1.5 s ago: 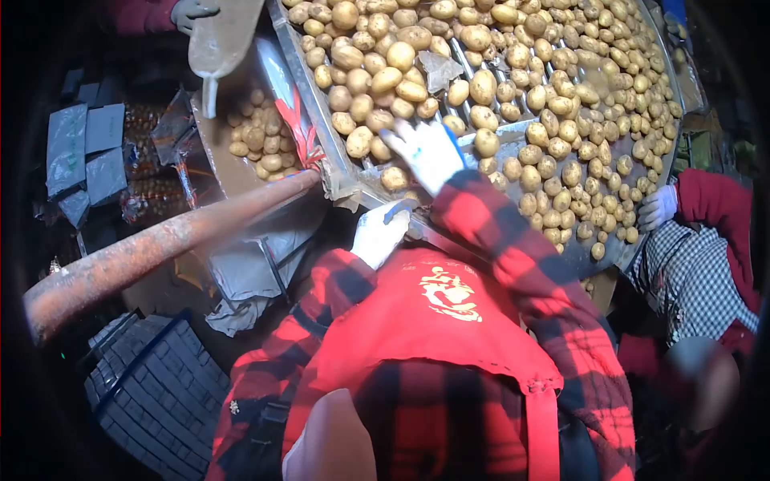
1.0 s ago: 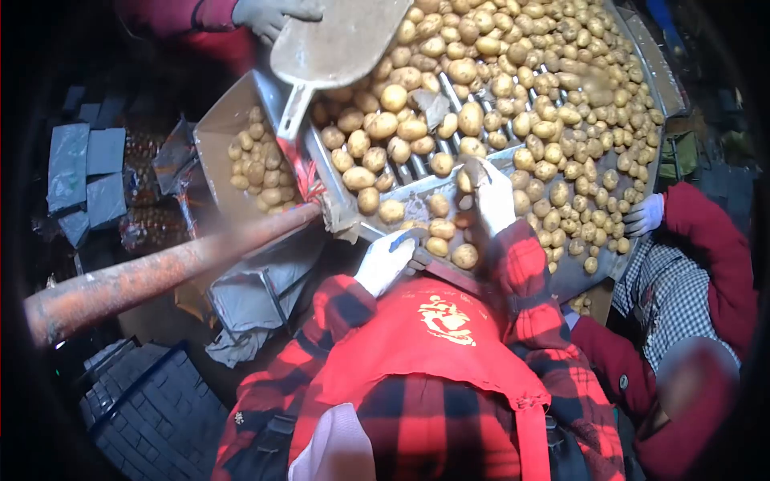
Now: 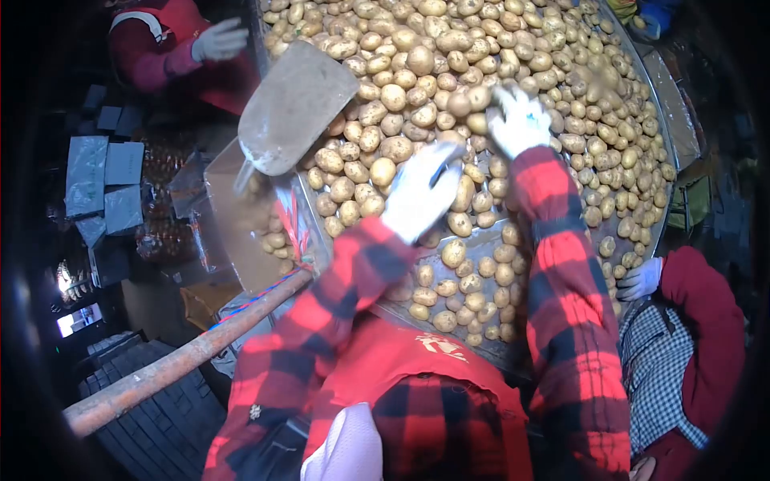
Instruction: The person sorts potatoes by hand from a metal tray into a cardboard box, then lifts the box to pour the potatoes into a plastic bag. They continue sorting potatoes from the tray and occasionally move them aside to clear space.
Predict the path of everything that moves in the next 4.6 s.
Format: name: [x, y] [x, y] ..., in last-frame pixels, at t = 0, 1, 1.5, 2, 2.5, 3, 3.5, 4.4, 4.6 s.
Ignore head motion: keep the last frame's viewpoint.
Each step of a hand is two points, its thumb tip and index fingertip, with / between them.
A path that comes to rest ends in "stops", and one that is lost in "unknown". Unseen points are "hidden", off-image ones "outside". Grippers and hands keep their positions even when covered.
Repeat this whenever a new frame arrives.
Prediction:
plastic-lined cardboard box of potatoes: [564, 379] [564, 379] [564, 379] [564, 379] [564, 379] [551, 398] [567, 436] [559, 394] [545, 376]
left hand: [453, 170]/[459, 151] [400, 78]/[404, 55] [417, 77]/[428, 54] [431, 104]/[430, 69] [476, 402]/[482, 395] [489, 380]/[494, 373] [501, 429]/[505, 425] [507, 381]/[511, 379] [573, 355]/[584, 349]
right hand: [493, 113]/[496, 89] [440, 244]/[450, 222] [424, 263]/[433, 245] [406, 307]/[412, 295] [475, 423]/[474, 407] [488, 396]/[485, 390] [518, 420]/[521, 417] [472, 392]/[472, 388] [475, 377]/[467, 371]

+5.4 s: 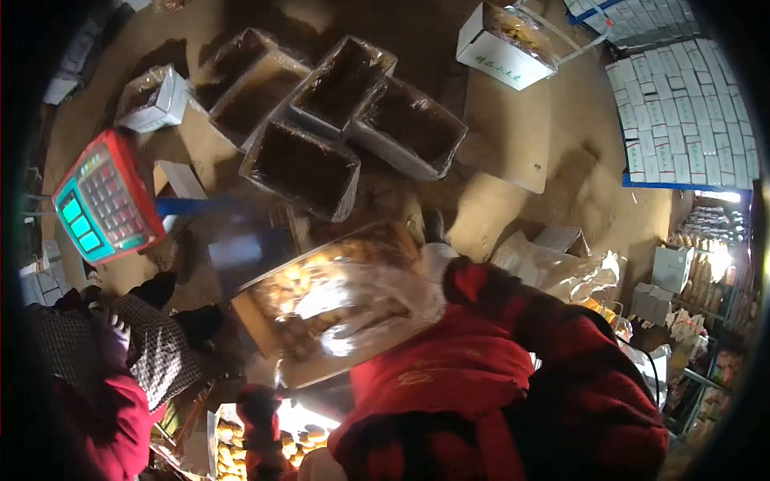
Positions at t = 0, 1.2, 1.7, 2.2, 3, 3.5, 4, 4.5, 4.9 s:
plastic-lined cardboard box of potatoes: [337, 301] [603, 173] [618, 166] [614, 146] [579, 26] [532, 20] [538, 35] stops
left hand: [272, 351]/[268, 359] [595, 119]/[584, 115] [619, 118]/[610, 114] [615, 92]/[602, 88] [528, 10]/[517, 8] [477, 9]/[471, 10] [507, 19]/[491, 18] [509, 12]/[493, 12] [497, 14]/[481, 12]
right hand: [410, 261]/[423, 262] [616, 257]/[612, 264] [619, 244]/[614, 250] [621, 217]/[617, 221] [621, 48]/[623, 54] [581, 31]/[580, 37] [580, 58]/[579, 65] [579, 52]/[581, 59] [584, 52]/[587, 61]

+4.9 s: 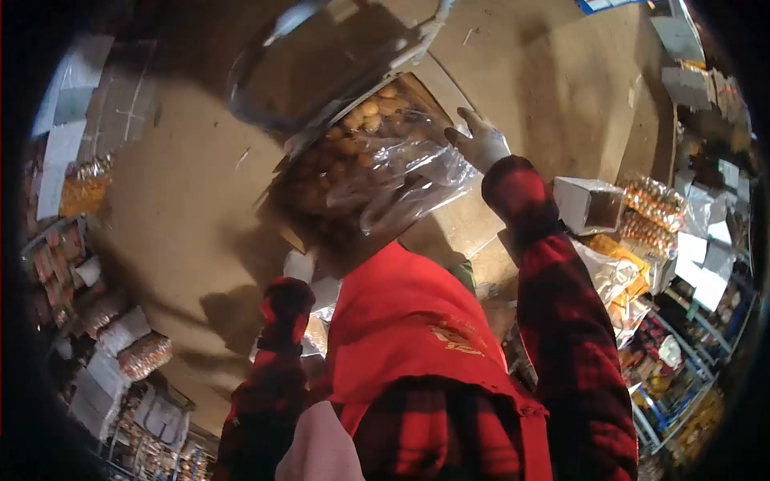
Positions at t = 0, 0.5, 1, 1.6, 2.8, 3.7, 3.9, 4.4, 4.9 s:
left hand: [316, 245]/[306, 253] [272, 221]/[245, 219] [567, 273]/[570, 251] [586, 343]/[583, 343] [535, 423]/[532, 418] [529, 431]/[530, 432] [528, 429]/[530, 431] [541, 429]/[536, 431] [546, 433]/[539, 430]
right hand: [448, 132]/[462, 110] [497, 285]/[503, 268] [505, 361]/[502, 355] [477, 365]/[465, 359] [456, 406]/[451, 403] [519, 443]/[520, 445] [518, 441]/[519, 440] [541, 439]/[540, 439] [538, 436]/[537, 433]

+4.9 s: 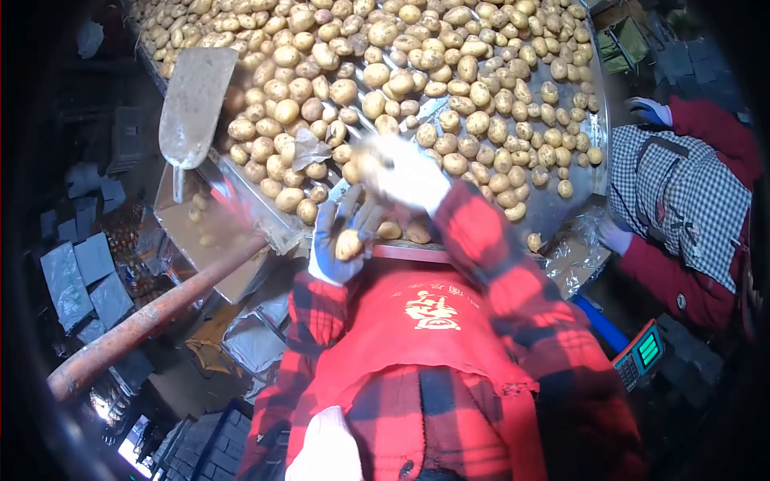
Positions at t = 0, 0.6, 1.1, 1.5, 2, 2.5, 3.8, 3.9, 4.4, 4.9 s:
small yellow potato: [349, 244] [356, 237] [355, 242] [359, 260] [285, 316] [220, 345] hidden hidden hidden hidden
large oval potato: [368, 162] [375, 206] [364, 205] [371, 226] [282, 285] [198, 329] hidden hidden hidden hidden
medium yellow potato: hidden hidden [401, 38] [492, 213] [338, 315] hidden hidden hidden hidden hidden
left hand: [336, 204]/[356, 190] [354, 208]/[376, 183] [328, 200]/[363, 178] [340, 223]/[362, 200] [255, 288]/[282, 268] [191, 339]/[196, 319] [294, 280]/[307, 271] [310, 260]/[323, 249] [380, 223]/[390, 215] [387, 169]/[400, 158]
right hand: [364, 166]/[363, 147] [392, 94]/[387, 63] [395, 38]/[388, 31] [493, 185]/[478, 197] [313, 287]/[317, 305] [243, 316]/[221, 305] [395, 193]/[440, 167] [372, 156]/[415, 132] [472, 76]/[476, 63] [462, 132]/[450, 106]

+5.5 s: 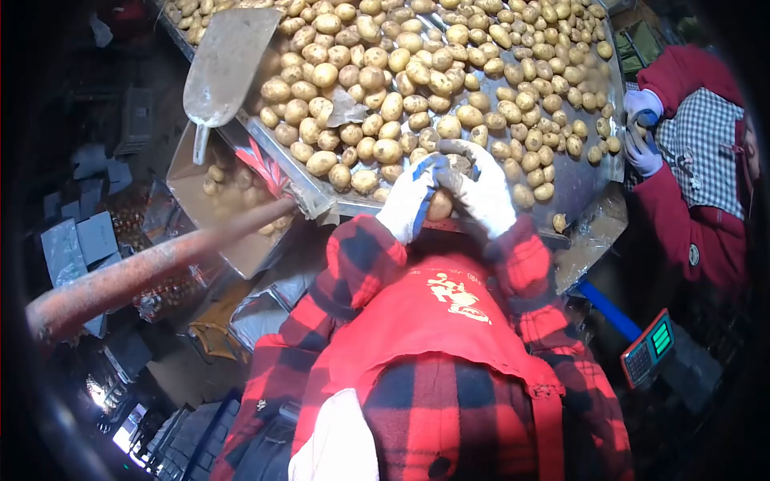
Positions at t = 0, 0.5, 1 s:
large rounded potato: [438, 204] [401, 223] [252, 263]
oval yellow potato: [456, 166] [413, 185] hidden
left hand: [435, 165]/[442, 155] [399, 182]/[421, 174] [229, 247]/[244, 234]
right hand: [441, 168]/[441, 145] [430, 146]/[420, 133] [498, 279]/[502, 249]

